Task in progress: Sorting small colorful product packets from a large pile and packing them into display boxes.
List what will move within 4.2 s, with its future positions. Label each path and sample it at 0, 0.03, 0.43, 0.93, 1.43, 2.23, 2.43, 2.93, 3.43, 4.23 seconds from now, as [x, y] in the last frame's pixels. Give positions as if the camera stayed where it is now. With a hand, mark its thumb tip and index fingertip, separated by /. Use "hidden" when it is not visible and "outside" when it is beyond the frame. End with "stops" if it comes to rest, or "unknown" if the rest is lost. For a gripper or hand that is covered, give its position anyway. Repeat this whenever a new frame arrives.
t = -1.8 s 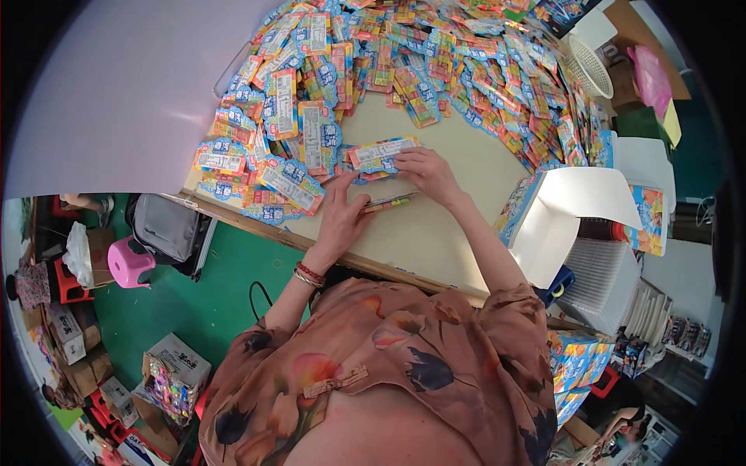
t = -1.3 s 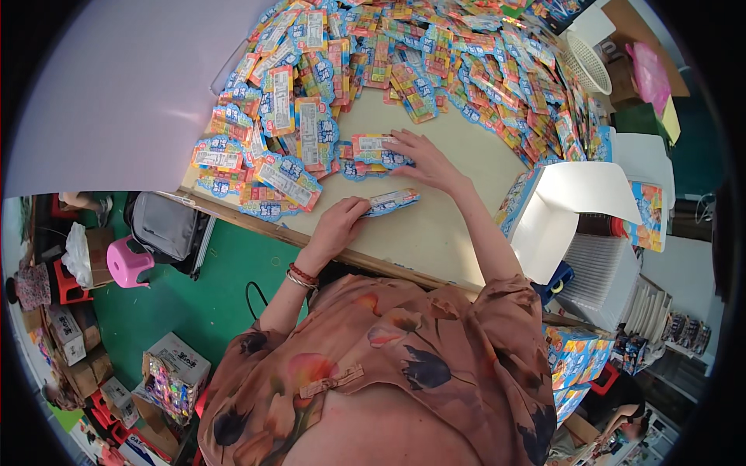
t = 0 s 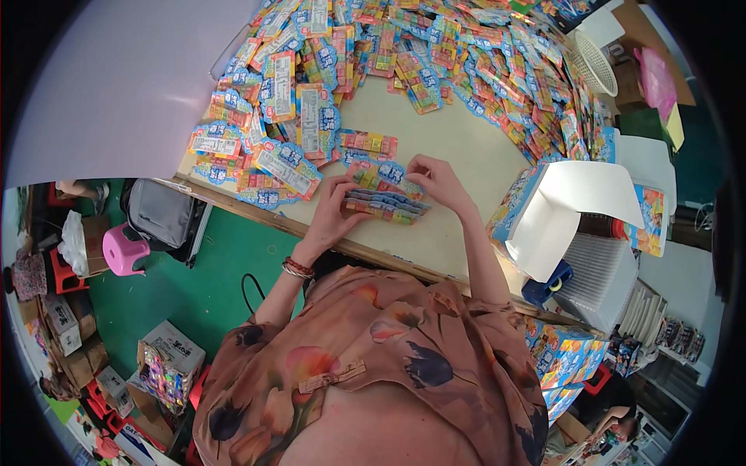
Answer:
stack of colorful packets: [386, 206] [386, 207] [380, 212] [382, 222] [354, 220] [359, 222] [361, 205] [369, 208] [372, 205] [380, 219]
colorful packet: [385, 177] [383, 179] [380, 199] hidden hidden hidden hidden hidden hidden hidden
colorful packet: [287, 168] [287, 168] [287, 168] [287, 168] [287, 168] [308, 173] [361, 189] hidden hidden hidden
colorful packet: hidden hidden hidden hidden hidden hidden hidden [328, 60] [345, 85] [362, 135]
colorful packet: hidden hidden hidden hidden hidden hidden hidden hidden [373, 67] [393, 202]
left hand: [368, 219]/[357, 176] [368, 217]/[355, 174] [369, 223]/[349, 166] [369, 235]/[364, 208] [343, 233]/[335, 208] [345, 237]/[341, 213] [352, 220]/[339, 191] [358, 228]/[352, 186] [358, 226]/[356, 182] [365, 234]/[370, 200]
right hand: [409, 176]/[412, 174] [407, 180]/[410, 178] [394, 201]/[395, 199] [363, 128]/[340, 106] [341, 124]/[316, 124] [338, 167]/[331, 164] [381, 182]/[379, 176] [344, 105]/[359, 90] [367, 83]/[380, 74] [419, 191]/[409, 182]

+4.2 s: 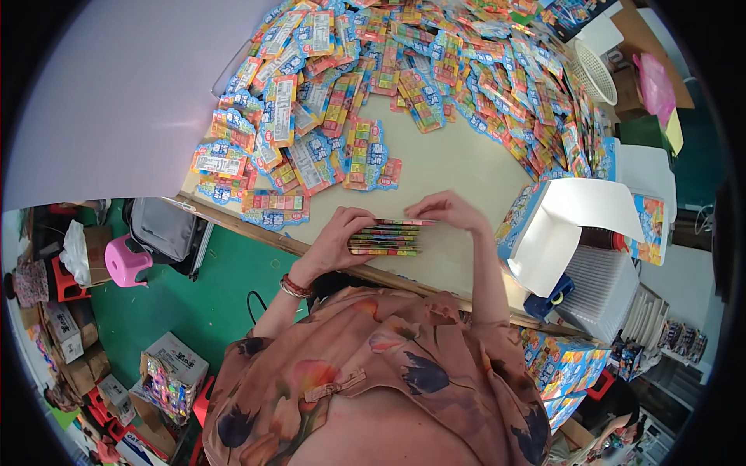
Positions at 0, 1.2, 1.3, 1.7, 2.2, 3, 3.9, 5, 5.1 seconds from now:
open white and blue display box: [549, 233] [549, 233] [549, 233] [549, 233] [545, 203] [517, 191] [522, 194] [547, 226] [547, 226]
stack of colorful packets: [385, 239] [392, 227] [392, 227] [391, 226] [393, 227] [393, 230] [394, 229] [402, 235] [403, 236]
colorful packet: [422, 100] [422, 100] [424, 101] [403, 189] hidden hidden hidden hidden hidden
left hand: [370, 253]/[374, 221] [372, 250]/[378, 201] [372, 251]/[378, 202] [372, 250]/[369, 197] [373, 252]/[377, 198] [371, 252]/[377, 202] [371, 253]/[373, 191] [382, 257]/[380, 185] [383, 258]/[382, 187]
right hand: [423, 210]/[412, 201] [431, 109]/[449, 105] [431, 113]/[448, 111] [434, 180]/[433, 178] [442, 71]/[429, 52] [466, 73]/[450, 59] [473, 193]/[490, 185] [456, 249]/[454, 216] [455, 250]/[454, 217]

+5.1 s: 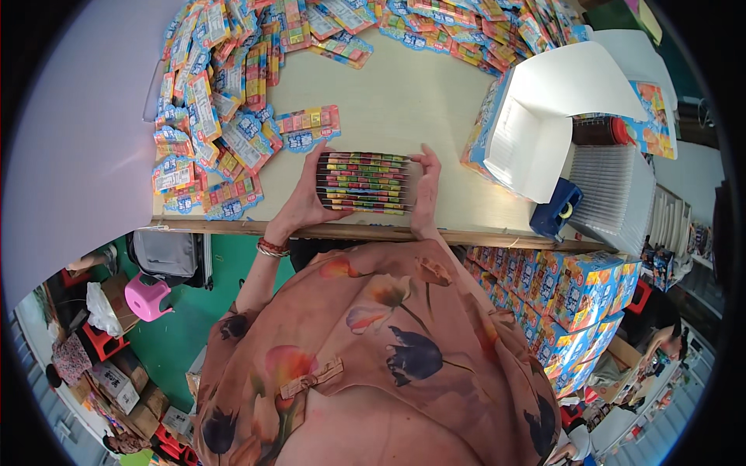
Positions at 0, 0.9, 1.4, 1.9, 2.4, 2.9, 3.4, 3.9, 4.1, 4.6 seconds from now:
stack of colorful packets: [364, 183] [374, 173] [374, 171] [373, 173] [373, 172] [373, 171] [369, 173] [375, 179] [456, 177] [531, 161]
left hand: [352, 212]/[325, 140] [358, 201]/[336, 126] [358, 201]/[337, 128] [356, 205]/[334, 127] [354, 203]/[335, 126] [356, 201]/[344, 137] [352, 201]/[343, 138] [354, 202]/[352, 141] [417, 184]/[441, 127] [504, 170]/[531, 127]
right hand: [424, 182]/[419, 147] [432, 170]/[418, 144] [423, 167]/[418, 144] [418, 164]/[416, 147] unknown

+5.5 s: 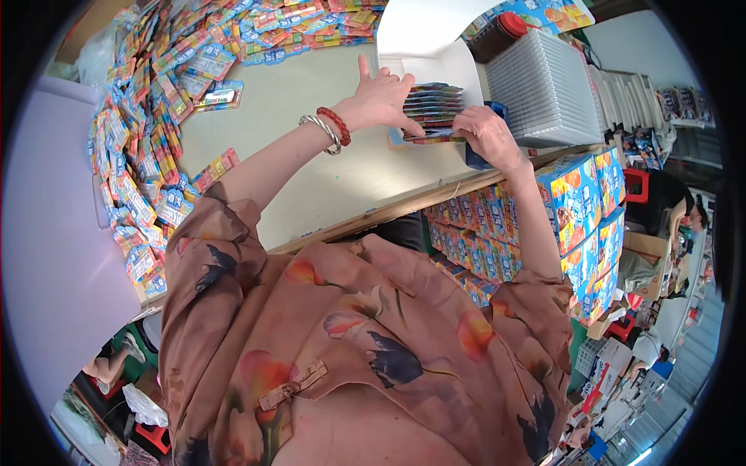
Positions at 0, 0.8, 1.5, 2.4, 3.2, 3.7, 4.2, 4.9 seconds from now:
open white and blue display box: [429, 87] [429, 87] [429, 87] [409, 75] [397, 65] [374, 23] [365, 24] [365, 24]
stack of colorful packets: [434, 112] [435, 117] [437, 116] [410, 99] [399, 102] [372, 49] [360, 48] [360, 48]
left hand: [425, 137]/[403, 88] [424, 135]/[417, 95] [425, 131]/[421, 95] [373, 121]/[406, 63] [354, 109]/[383, 67] [361, 97]/[371, 42] [166, 202]/[145, 196] [185, 169]/[160, 172]
right hand: [464, 131]/[462, 128] [454, 137]/[455, 132] [458, 138]/[450, 135] [458, 87]/[447, 73] [442, 74]/[450, 57] [414, 21]/[428, 14] [221, 126]/[221, 113] [195, 99]/[197, 97]

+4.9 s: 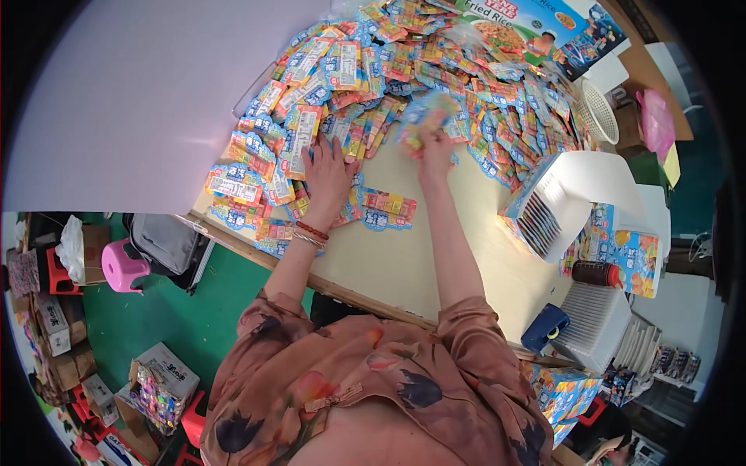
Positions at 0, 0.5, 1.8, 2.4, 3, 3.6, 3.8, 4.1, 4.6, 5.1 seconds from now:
stack of colorful packets: hidden hidden [415, 157] [414, 154] [410, 146] [405, 150] [400, 143] [424, 162] [445, 200] [441, 204]
colorful packet: hidden hidden [351, 120] [356, 131] [371, 183] [396, 155] hidden hidden hidden hidden
left hand: [356, 162]/[333, 138] [332, 157]/[332, 141] [357, 150]/[354, 142] [346, 161]/[348, 133] [384, 206]/[345, 183] [395, 179]/[358, 154] [402, 173]/[360, 146] [413, 191]/[400, 146] [419, 218]/[434, 177] [418, 165]/[398, 134]
right hand: [418, 126]/[417, 125] [358, 140]/[386, 135] [416, 158]/[434, 154] [405, 158]/[423, 158] [407, 152]/[408, 170] [429, 162]/[431, 132] [413, 153]/[424, 102] [433, 184]/[443, 141] [447, 219]/[460, 189] [449, 208]/[458, 192]

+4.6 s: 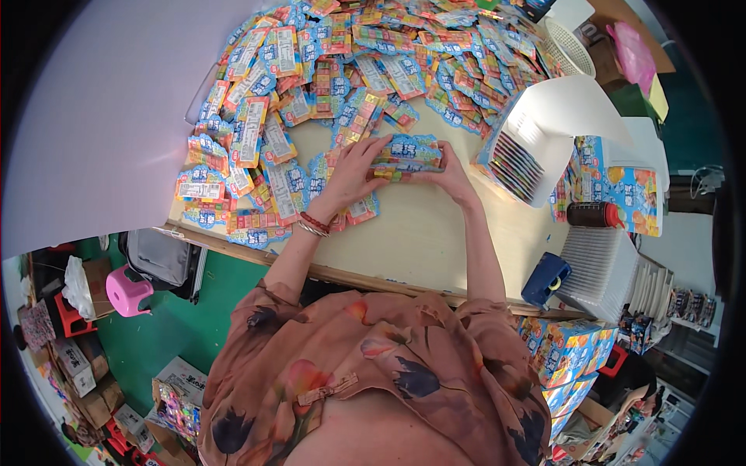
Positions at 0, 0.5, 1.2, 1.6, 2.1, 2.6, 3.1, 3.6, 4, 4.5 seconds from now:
stack of colorful packets: [408, 158] [406, 164] [438, 178] [431, 206] [432, 203] [429, 232] [370, 249] [375, 245] [371, 252] [371, 254]
colorful packet: [359, 119] [359, 119] [391, 118] [423, 224] hidden hidden hidden hidden hidden hidden
colorful packet: hidden hidden hidden [332, 175] [332, 175] [332, 175] [334, 179] [389, 177] hidden hidden
colorful packet: hidden hidden [369, 187] [369, 187] [369, 187] [369, 187] [369, 187] [369, 187] [369, 187] [361, 231]
left hand: [384, 182]/[389, 137] [373, 128]/[347, 102] [374, 134]/[365, 106] [390, 232]/[406, 218] [417, 207]/[416, 150] [413, 241]/[423, 211] [361, 267]/[355, 240] [359, 261]/[361, 235] [355, 269]/[354, 235] [360, 264]/[352, 227]
right hand: [414, 178]/[424, 145] [414, 166]/[423, 148] [443, 188]/[459, 174] [441, 215]/[451, 200] [443, 220]/[453, 194] [473, 216]/[452, 220] [328, 175]/[327, 129] [411, 167]/[417, 155] [435, 210]/[404, 182] [384, 231]/[388, 219]

